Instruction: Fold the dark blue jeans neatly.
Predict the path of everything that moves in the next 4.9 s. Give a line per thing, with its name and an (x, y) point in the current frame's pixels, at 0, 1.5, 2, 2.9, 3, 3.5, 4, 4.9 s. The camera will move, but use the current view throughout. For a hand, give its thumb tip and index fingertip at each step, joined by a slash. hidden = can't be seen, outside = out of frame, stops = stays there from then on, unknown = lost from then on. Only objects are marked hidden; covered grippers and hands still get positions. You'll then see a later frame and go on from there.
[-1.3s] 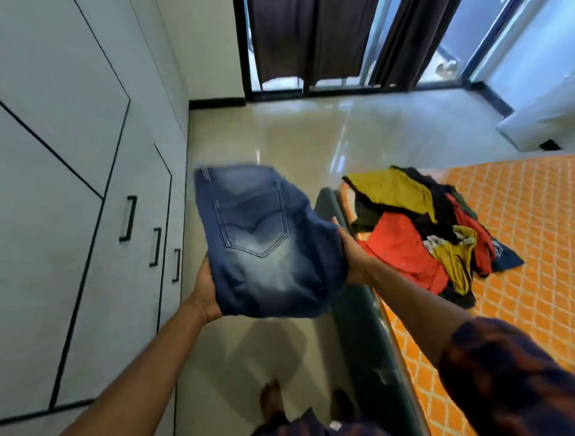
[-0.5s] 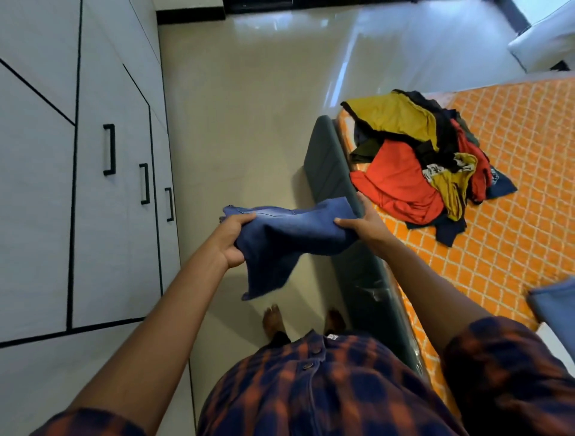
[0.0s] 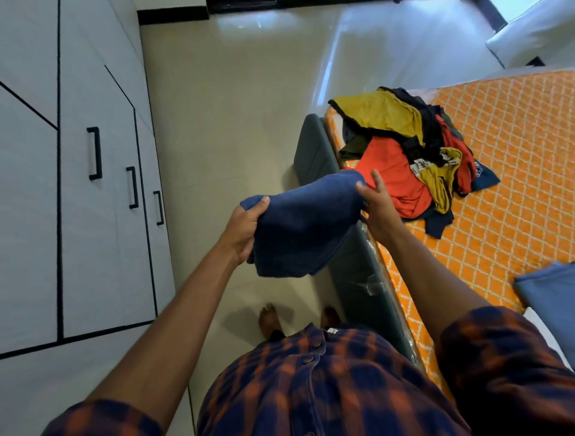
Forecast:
dark blue jeans: (302, 225) (350, 204) (496, 134) (407, 278) (403, 282) (406, 276) (401, 263) (537, 300)
left hand: (268, 202)/(278, 209) (383, 170)/(366, 173) (560, 197)/(542, 196) (422, 229)/(421, 229) (417, 229)/(414, 231) (430, 254)/(410, 243) (434, 262)/(430, 256) (553, 296)/(544, 284)
right hand: (352, 187)/(368, 173) (455, 165)/(455, 158) outside (483, 247)/(483, 243) (476, 246)/(476, 242) (489, 261)/(508, 268) (480, 291)/(476, 284) outside

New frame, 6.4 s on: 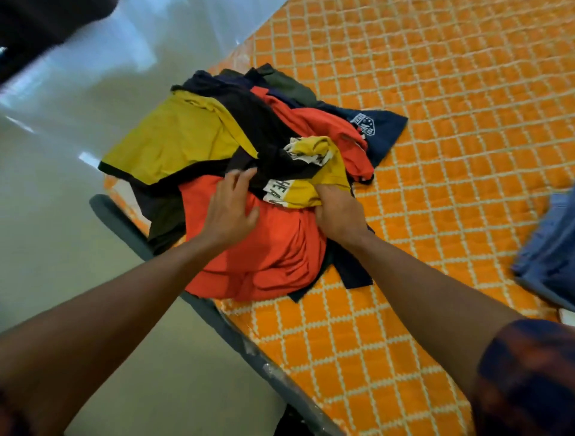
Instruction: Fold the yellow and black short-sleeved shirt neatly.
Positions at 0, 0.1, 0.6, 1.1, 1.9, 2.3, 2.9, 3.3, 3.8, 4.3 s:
yellow and black T-shirt: (238, 148) (238, 145) (258, 208) (392, 384) (469, 420) (428, 410) hidden hidden hidden hidden
left hand: (255, 211)/(251, 171) (264, 202)/(258, 157) (310, 242)/(302, 231) (313, 268)/(319, 270) (389, 296)/(384, 295) (361, 283)/(346, 283) outside unknown
right hand: (317, 206)/(314, 190) (316, 209)/(317, 207) (354, 320)/(353, 318) (485, 404)/(478, 398) (424, 313)/(428, 317) (459, 289)/(464, 280) (322, 410)/(305, 405) unknown

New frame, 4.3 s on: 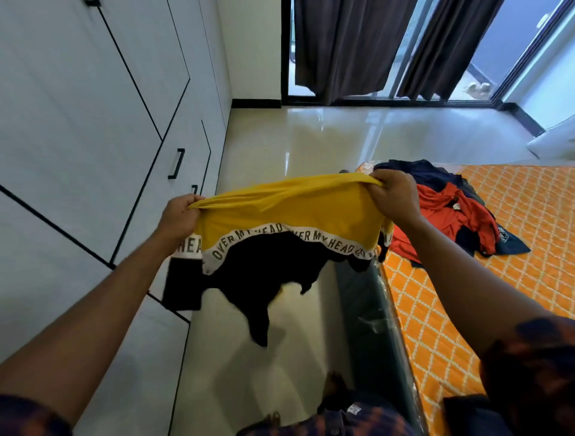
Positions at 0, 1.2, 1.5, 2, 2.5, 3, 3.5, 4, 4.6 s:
yellow and black T-shirt: (274, 243) (281, 214) (275, 228) (334, 274) (448, 254) (445, 258) (440, 255) (449, 261) (443, 252)
left hand: (197, 206)/(210, 203) (178, 204)/(191, 205) (182, 214)/(186, 201) (278, 170)/(282, 163) (438, 158)/(449, 161) (483, 191)/(477, 195) (505, 247)/(514, 244) (523, 289)/(535, 287) (457, 201)/(460, 202)
right hand: (368, 178)/(367, 189) (402, 205)/(394, 209) (411, 237)/(394, 236) (507, 335)/(494, 320) outside outside (527, 314)/(544, 328) (547, 297)/(538, 301) (490, 252)/(489, 252)

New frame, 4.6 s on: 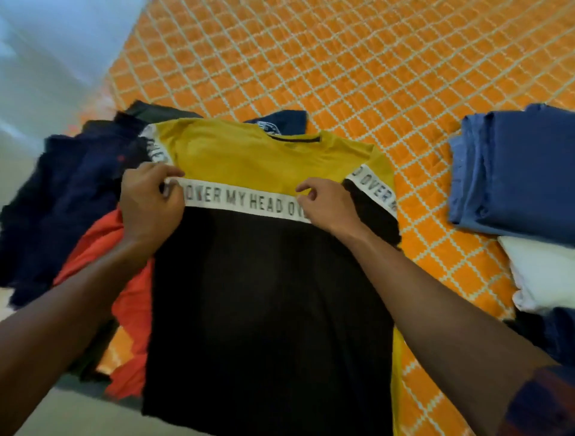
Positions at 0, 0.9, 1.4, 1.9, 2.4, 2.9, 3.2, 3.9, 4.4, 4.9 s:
yellow and black T-shirt: (270, 279) (243, 275) (256, 278) (258, 282) (276, 300) (320, 315) (332, 304) (340, 296) (353, 361) outside
left hand: (173, 186)/(179, 178) (121, 177)/(100, 157) (176, 211)/(158, 191) (180, 238)/(160, 233) (195, 315)/(186, 301) outside/(279, 420) outside/(354, 407) (303, 434)/(267, 411) outside outside
right hand: (299, 196)/(295, 193) (139, 135)/(120, 134) (220, 141)/(200, 137) (186, 158)/(187, 153) (254, 161)/(253, 162) (373, 174)/(355, 173) (406, 191)/(393, 196) outside/(374, 432) outside outside

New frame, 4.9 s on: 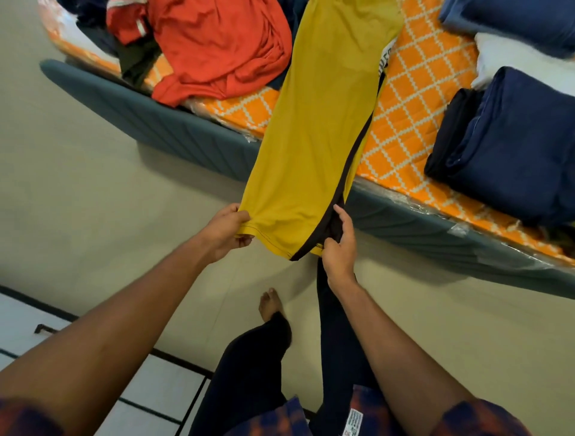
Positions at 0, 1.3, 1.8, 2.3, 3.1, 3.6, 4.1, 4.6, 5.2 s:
yellow and black T-shirt: (319, 126) (347, 57) (349, 57) (350, 71) (357, 72) (352, 81) (410, 33) (573, 45) outside
left hand: (250, 219)/(250, 214) outside (324, 112)/(332, 87) (316, 110)/(318, 112) (353, 80)/(357, 59) (332, 76)/(300, 63) (383, 32)/(388, 25) (529, 43)/(518, 34) (495, 24)/(492, 30)
right hand: (327, 245)/(332, 207) (400, 46)/(405, 44) (358, 128)/(359, 97) (363, 128)/(357, 131) (361, 80)/(363, 69) (378, 87)/(409, 101) (430, 55)/(444, 43) outside outside

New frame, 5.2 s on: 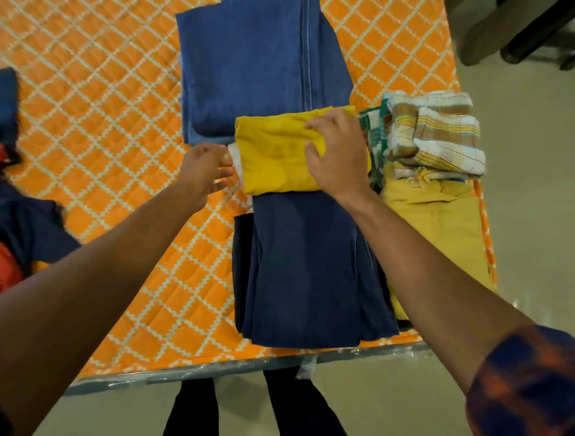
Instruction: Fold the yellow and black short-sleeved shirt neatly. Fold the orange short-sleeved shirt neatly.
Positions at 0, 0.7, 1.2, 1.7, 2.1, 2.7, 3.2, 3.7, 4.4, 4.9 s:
yellow and black T-shirt: (292, 151) (278, 152) stops
orange short-sleeved polo shirt: (7, 268) (7, 268) (24, 243) (23, 241) (2, 236) outside outside outside outside (39, 429)
left hand: (225, 147)/(229, 150) outside outside outside outside outside outside outside unknown
right hand: (311, 142)/(309, 125) outside outside outside outside outside outside outside outside outside

